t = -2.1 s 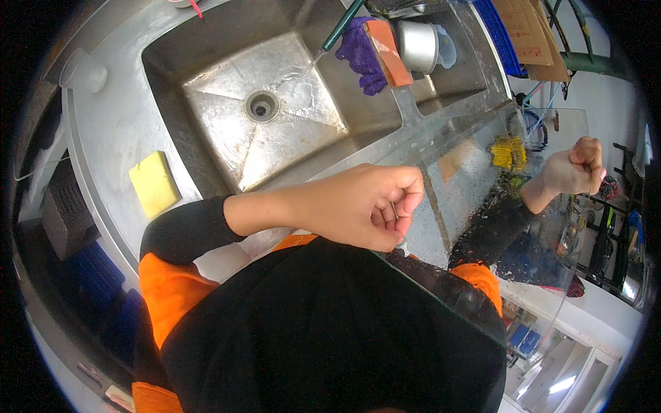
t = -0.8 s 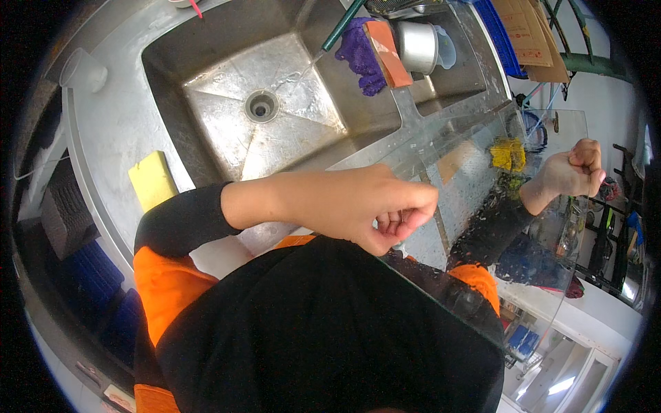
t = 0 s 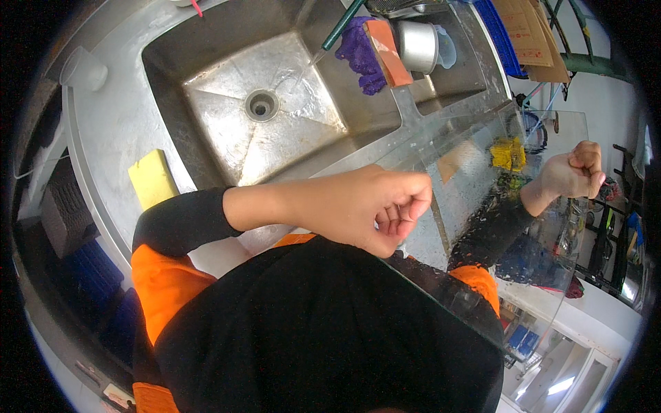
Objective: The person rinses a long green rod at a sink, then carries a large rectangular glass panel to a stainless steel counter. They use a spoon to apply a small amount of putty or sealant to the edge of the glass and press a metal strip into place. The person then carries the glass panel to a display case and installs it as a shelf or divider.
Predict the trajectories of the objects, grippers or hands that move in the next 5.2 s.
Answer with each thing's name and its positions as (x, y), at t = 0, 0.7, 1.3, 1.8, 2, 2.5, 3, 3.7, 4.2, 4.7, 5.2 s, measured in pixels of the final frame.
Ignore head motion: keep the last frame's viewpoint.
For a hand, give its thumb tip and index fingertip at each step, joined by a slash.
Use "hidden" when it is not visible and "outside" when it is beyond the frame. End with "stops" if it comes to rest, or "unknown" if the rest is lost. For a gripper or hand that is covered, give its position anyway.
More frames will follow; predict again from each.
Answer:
left hand: (396, 250)/(409, 224) (394, 239)/(399, 214) (395, 240)/(403, 218) (394, 238)/(405, 213) (396, 239)/(404, 215) (398, 235)/(408, 219) (392, 249)/(392, 243) (383, 247)/(395, 239) (386, 253)/(392, 243) (395, 242)/(399, 237) (386, 250)/(396, 243)

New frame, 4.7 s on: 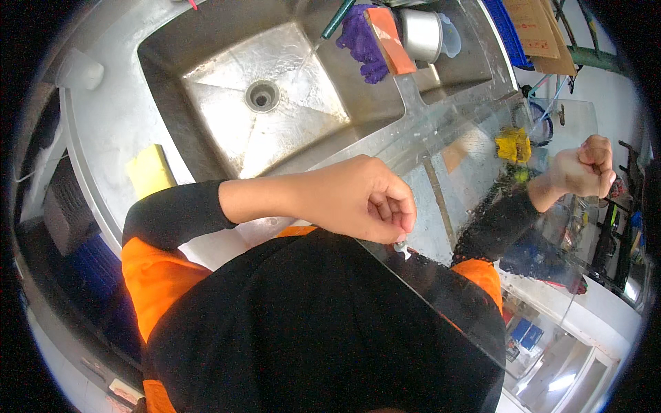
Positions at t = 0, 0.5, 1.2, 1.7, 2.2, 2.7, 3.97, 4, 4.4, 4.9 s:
left hand: (395, 238)/(400, 232) (386, 246)/(396, 239) (396, 235)/(396, 233) (381, 249)/(396, 241) (356, 212)/(360, 207) (354, 219)/(364, 209) (346, 228)/(348, 220) (346, 228)/(349, 219) (355, 213)/(363, 199) (353, 218)/(359, 207)
right hand: (610, 175)/(586, 162) (609, 173)/(583, 158) (611, 165)/(584, 150) (611, 164)/(585, 152) (612, 155)/(588, 148) (612, 161)/(584, 146) (611, 173)/(584, 157) (610, 174)/(584, 157) (609, 164)/(586, 154) (611, 170)/(587, 156)

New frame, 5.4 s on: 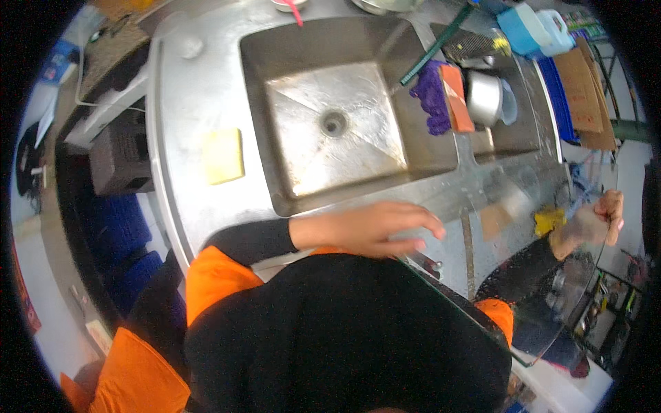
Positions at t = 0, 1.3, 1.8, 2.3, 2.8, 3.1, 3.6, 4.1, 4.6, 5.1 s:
rectangular glass panel with handle: (506, 243) (497, 160) (467, 184) (475, 186) (474, 201) (471, 179) (536, 157) (544, 292) (526, 334) (512, 369)
left hand: (414, 254)/(436, 237) (398, 231)/(409, 213) (381, 234)/(375, 224) (382, 243)/(371, 236) (382, 266)/(356, 251) (370, 262)/(342, 232) (453, 102)/(421, 80) (571, 228)/(559, 224) (555, 292)/(552, 291) (537, 352)/(537, 348)
right hand: (620, 217)/(603, 212) outside outside (613, 99)/(588, 76) (531, 152)/(514, 156) (528, 147)/(513, 155) (565, 216)/(551, 214) (508, 347)/(502, 337) (483, 374)/(482, 366) (471, 394)/(474, 387)

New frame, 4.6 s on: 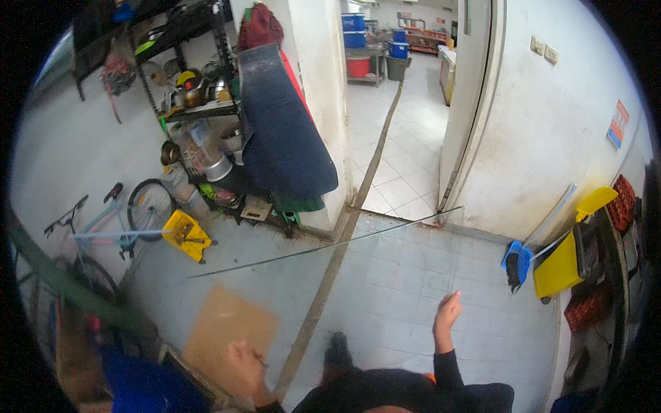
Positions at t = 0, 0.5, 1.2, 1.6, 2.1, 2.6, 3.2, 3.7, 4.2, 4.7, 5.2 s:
rectangular glass panel with handle: (346, 305) (389, 188) (403, 117) (415, 99) (398, 80) (404, 67) (412, 59) (423, 60) (423, 54) stops
left hand: (241, 338)/(248, 345) (325, 165)/(321, 172) (362, 107)/(360, 112) (381, 85)/(378, 88) (372, 73)/(371, 75) (383, 57)/(382, 61) (394, 54)/(393, 56) (408, 52)/(406, 53) (410, 49)/(409, 50) stops
right hand: (459, 290)/(448, 306) (479, 229)/(467, 237) (465, 132)/(459, 136) (467, 114)/(464, 117) (438, 85)/(436, 88) (439, 78)/(436, 81) (439, 67)/(436, 69) (447, 70)/(448, 72) (443, 60)/(442, 63) (443, 58)/(442, 60) (440, 54)/(438, 56)

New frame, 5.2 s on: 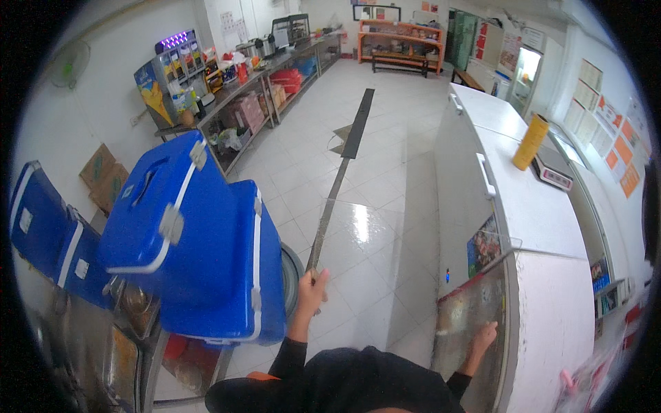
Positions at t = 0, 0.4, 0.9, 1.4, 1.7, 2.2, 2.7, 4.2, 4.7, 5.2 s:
rectangular glass panel with handle: (403, 289) (373, 162) (360, 105) (344, 85) (343, 72) (337, 57) (334, 53) (277, 51) (278, 55) (280, 39)
left hand: (324, 272)/(316, 286) (316, 181)/(313, 194) (320, 120)/(317, 128) (305, 99)/(305, 105) (312, 82)/(311, 87) (317, 66)/(315, 69) (319, 57)/(317, 61) (277, 51)/(274, 53) (279, 56)/(277, 58) (282, 52)/(279, 53)
right hand: (492, 323)/(479, 332) (459, 202)/(452, 216) (424, 139)/(418, 149) (384, 103)/(383, 112) (384, 95)/(381, 102) (374, 74)/(371, 78) (371, 71)/(371, 75) (281, 48)/(280, 50) (274, 57)/(275, 56) (285, 37)/(280, 42)

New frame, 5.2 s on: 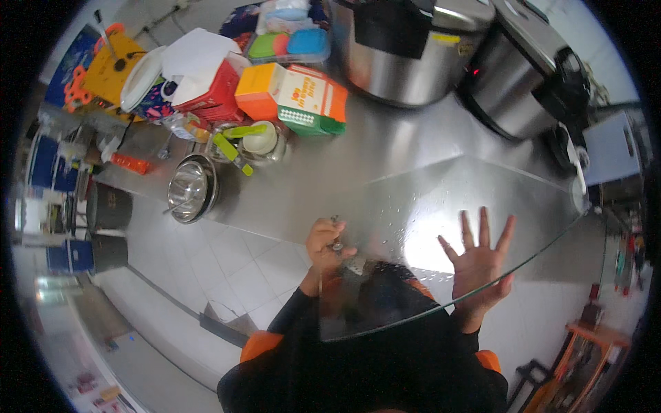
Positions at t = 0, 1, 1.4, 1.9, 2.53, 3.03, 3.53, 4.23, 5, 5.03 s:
rectangular glass panel with handle: (439, 248) (409, 224) (416, 219) (419, 230) (400, 234) stops
metal spoon: (178, 204) (178, 204) (189, 193) (283, 197) (353, 202) (355, 206) (349, 205) (332, 202) (318, 197) (318, 196)
left hand: (357, 254)/(337, 235) (184, 219)/(165, 230) (174, 195)/(176, 194) (228, 196)/(235, 191) (323, 217)/(314, 205) (328, 220)/(319, 209) (324, 209)/(318, 206) (334, 203)/(335, 192) (341, 204)/(345, 192) (344, 207)/(346, 193)
right hand: (520, 265)/(504, 212) (431, 291)/(439, 281) (425, 285)/(428, 279) (415, 291)/(417, 288) (417, 295)/(417, 291) (417, 295)/(418, 291) (425, 300)/(443, 311) (352, 200)/(351, 194) (344, 211)/(348, 207) (343, 211)/(348, 208)

